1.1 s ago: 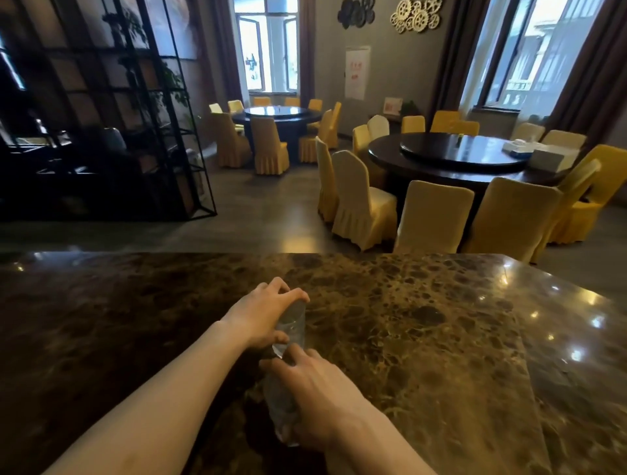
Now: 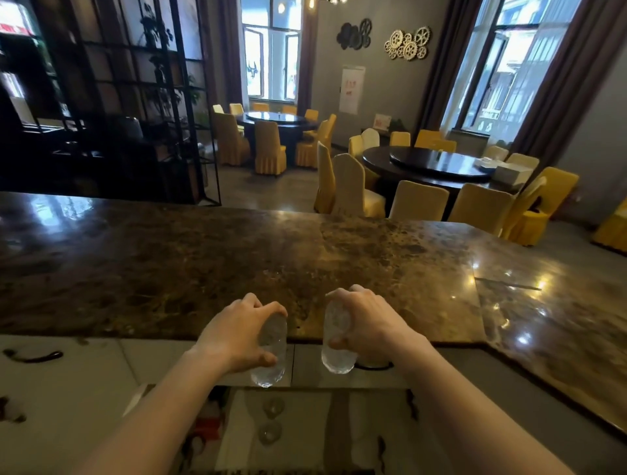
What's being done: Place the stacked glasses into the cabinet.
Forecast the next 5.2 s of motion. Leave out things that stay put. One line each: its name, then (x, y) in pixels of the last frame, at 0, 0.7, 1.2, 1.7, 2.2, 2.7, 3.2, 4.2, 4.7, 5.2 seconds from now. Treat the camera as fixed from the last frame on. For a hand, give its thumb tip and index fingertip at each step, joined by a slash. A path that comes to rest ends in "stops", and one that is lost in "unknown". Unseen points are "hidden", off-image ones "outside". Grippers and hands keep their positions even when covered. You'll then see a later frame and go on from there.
clear drinking glass: (269, 350) (303, 411) (285, 438) (279, 450) (295, 442) (299, 433) stops
clear drinking glass: (339, 336) (358, 405) (328, 440) (310, 433) (305, 413) (298, 402) stops
left hand: (280, 359)/(288, 310) (312, 426)/(311, 373) (293, 455)/(293, 411) (282, 465)/(286, 432) (296, 455)/(302, 429) (301, 442)/(307, 420) (301, 441)/(307, 419) (305, 440)/(301, 413) (297, 442)/(290, 421) (301, 454)/(293, 425)
right hand: (328, 341)/(326, 292) (352, 419)/(344, 367) (321, 455)/(318, 411) (304, 444)/(307, 412) (300, 421)/(305, 399) (292, 408)/(297, 387) (287, 409)/(292, 385) (297, 396)/(301, 387) (307, 421)/(311, 409) (307, 432)/(319, 428)

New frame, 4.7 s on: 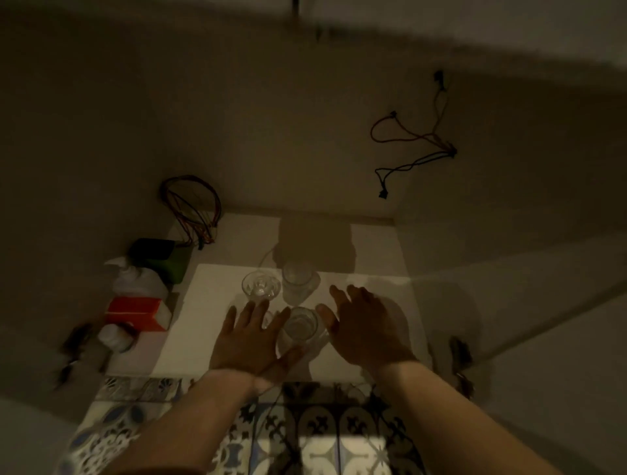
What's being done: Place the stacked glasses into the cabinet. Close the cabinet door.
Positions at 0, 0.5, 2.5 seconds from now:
left hand: (304, 344)/(288, 303) outside/(297, 281) unknown
right hand: (326, 304)/(333, 286) (431, 305)/(440, 298) unknown

